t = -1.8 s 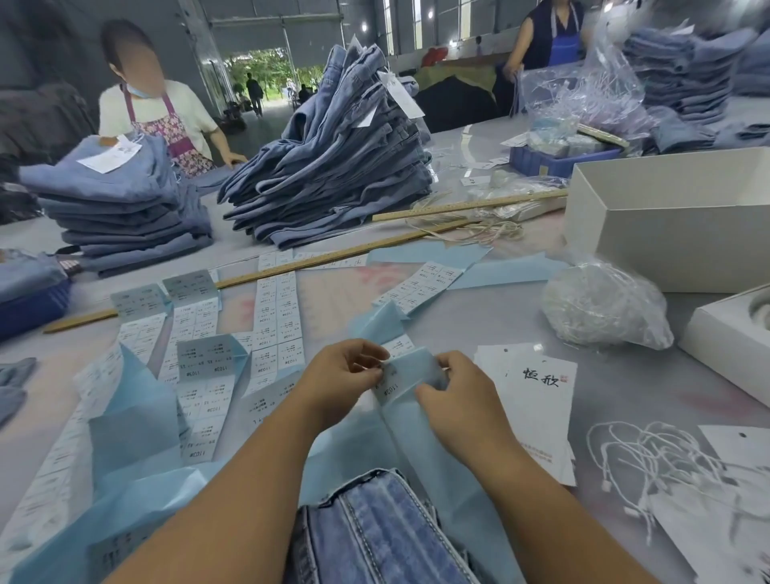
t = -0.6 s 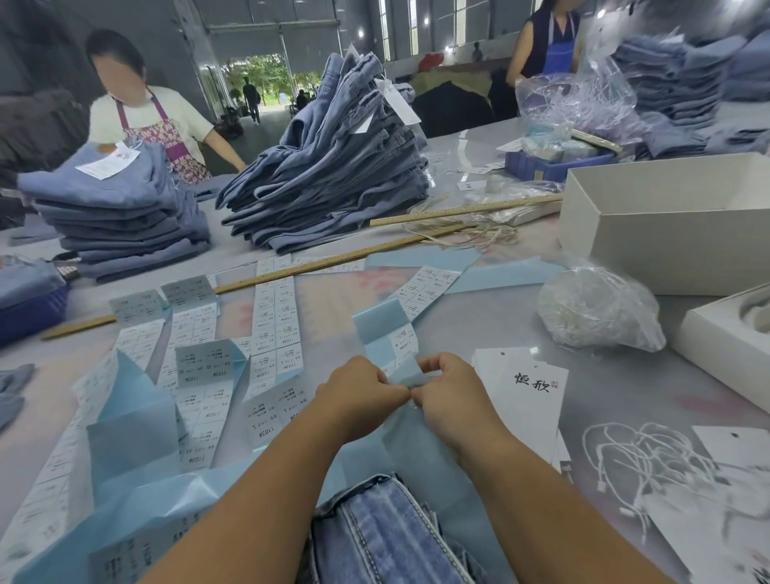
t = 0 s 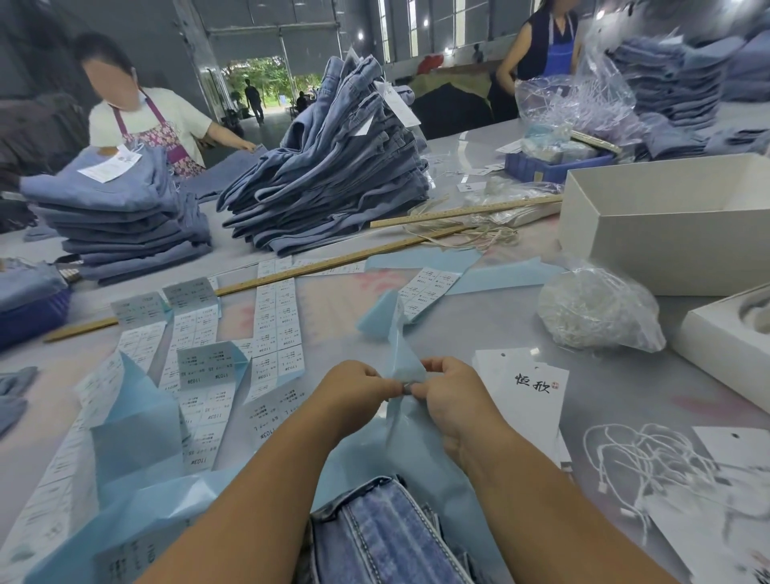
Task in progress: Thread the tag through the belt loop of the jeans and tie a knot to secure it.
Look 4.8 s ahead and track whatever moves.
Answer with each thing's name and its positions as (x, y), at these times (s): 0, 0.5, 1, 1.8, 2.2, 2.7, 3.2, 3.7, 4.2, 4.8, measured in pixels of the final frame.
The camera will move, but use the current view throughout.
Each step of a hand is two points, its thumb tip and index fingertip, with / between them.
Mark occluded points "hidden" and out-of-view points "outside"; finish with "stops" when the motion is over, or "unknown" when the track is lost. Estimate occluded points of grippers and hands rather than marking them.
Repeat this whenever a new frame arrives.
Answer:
light blue label backing strip: (405, 388) (411, 393) (424, 391) (413, 382) (413, 392) (399, 400) (464, 449) stops
small white sticker label: hidden hidden hidden (377, 383) (379, 384) (330, 329) (480, 392) (539, 399) (533, 405) (534, 403)
white paper hang tag: (529, 407) (529, 407) (529, 407) (529, 407) (529, 407) (529, 407) (529, 407) (529, 407) (578, 423) (589, 415)
left hand: (404, 387)/(382, 395) (395, 382)/(397, 384) (414, 384)/(424, 381) (377, 377)/(375, 374) (393, 394)/(376, 382) (318, 331)/(316, 343) (460, 378)/(480, 370) (517, 349)/(513, 346) (514, 402)/(503, 404) (534, 389)/(501, 386)
right hand: (405, 392)/(406, 370) (414, 390)/(414, 370) (416, 389)/(413, 370) (411, 391)/(412, 377) (418, 397)/(415, 384) (436, 407)/(428, 382) (493, 377)/(491, 389) (556, 408)/(566, 395) (552, 409)/(555, 411) (547, 396)/(570, 425)

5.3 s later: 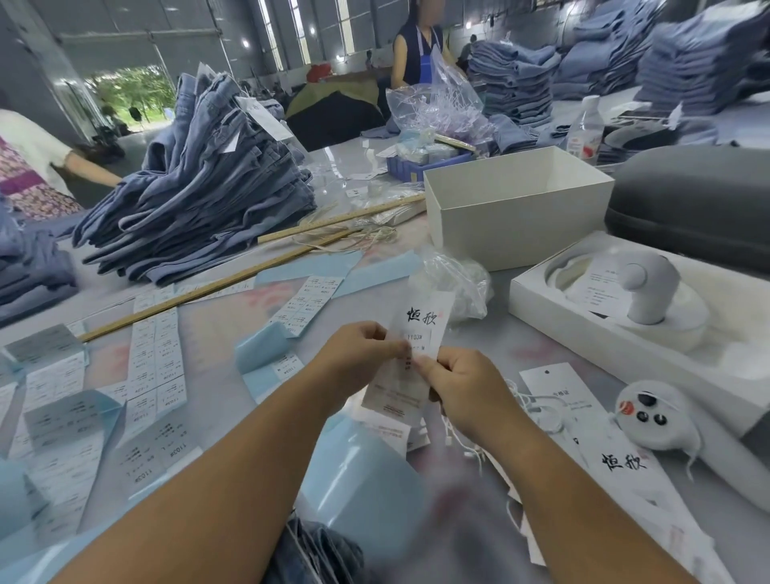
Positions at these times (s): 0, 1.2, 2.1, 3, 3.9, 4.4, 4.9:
small white sticker label: (410, 355) hidden outside outside outside hidden outside
white paper hang tag: (409, 358) (424, 421) hidden hidden hidden hidden hidden
white tag string: hidden (439, 382) outside outside outside outside outside
left hand: (408, 343)/(402, 351) (419, 394)/(437, 392) outside unknown
right hand: (417, 353)/(427, 388) (444, 383)/(443, 393) outside outside outside outside outside

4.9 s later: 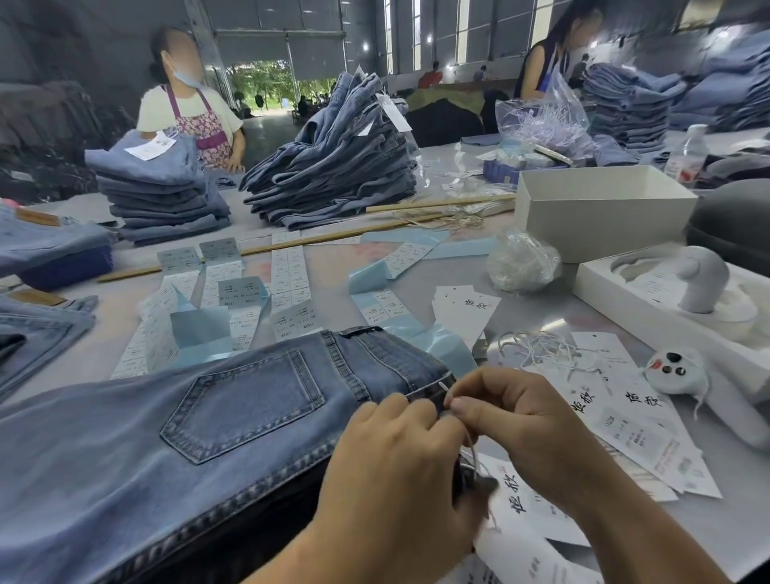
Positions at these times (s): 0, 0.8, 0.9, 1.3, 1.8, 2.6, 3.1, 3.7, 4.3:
small white sticker label: (535, 570) hidden hidden hidden hidden hidden (526, 475) (429, 501) (436, 499)
white paper hang tag: (527, 559) (530, 543) (530, 544) (523, 546) (515, 543) (512, 461) (521, 467) (430, 495) (436, 496)
white tag string: (469, 443) (465, 456) (466, 457) (469, 447) (424, 381) (404, 374) (409, 374) (418, 383) (416, 373)
left hand: (494, 502)/(456, 475) (438, 400)/(425, 399) (432, 397)/(422, 400) (431, 381)/(425, 387) (411, 365)/(418, 374) (343, 322)/(346, 335) (345, 322)/(349, 333) (404, 369)/(409, 380) (405, 374)/(410, 383)
right hand: (446, 405)/(445, 419) (443, 416)/(446, 432) (444, 418)/(452, 437) (436, 396)/(454, 415) (420, 375)/(417, 391) (469, 406)/(450, 391) (469, 417)/(471, 415) (436, 409)/(427, 423) (419, 410)/(437, 398)

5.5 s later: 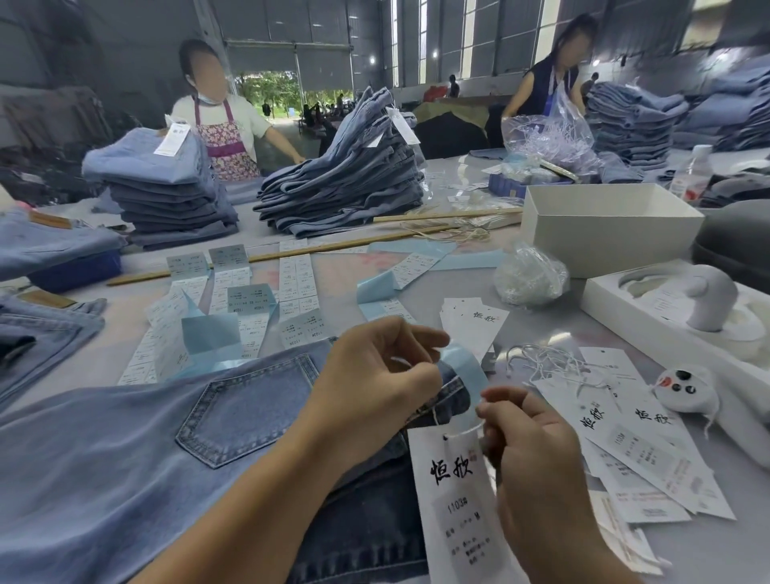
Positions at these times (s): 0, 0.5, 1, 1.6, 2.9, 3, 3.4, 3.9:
small white sticker label: (469, 532) (479, 477) (475, 464) (477, 464) (476, 453) (477, 454) (477, 455) (474, 460)
white paper hang tag: (466, 518) (476, 473) (472, 463) (475, 464) (475, 458) stops
white tag string: (451, 431) (456, 370) (460, 357) (458, 382) (440, 394) (441, 395) (440, 390) (407, 386)
left hand: (427, 378)/(431, 380) (452, 334)/(458, 334) (452, 353)/(472, 343) (456, 371)/(472, 362) (438, 384)/(444, 336) (438, 387)/(443, 335) (445, 395)/(449, 368) (405, 400)/(411, 368)
right hand: (477, 411)/(472, 397) (464, 361)/(475, 349) (470, 360)/(491, 341) (471, 375)/(477, 349) (444, 399)/(488, 365) (443, 401)/(484, 366) (442, 394)/(478, 367) (404, 383)/(422, 379)

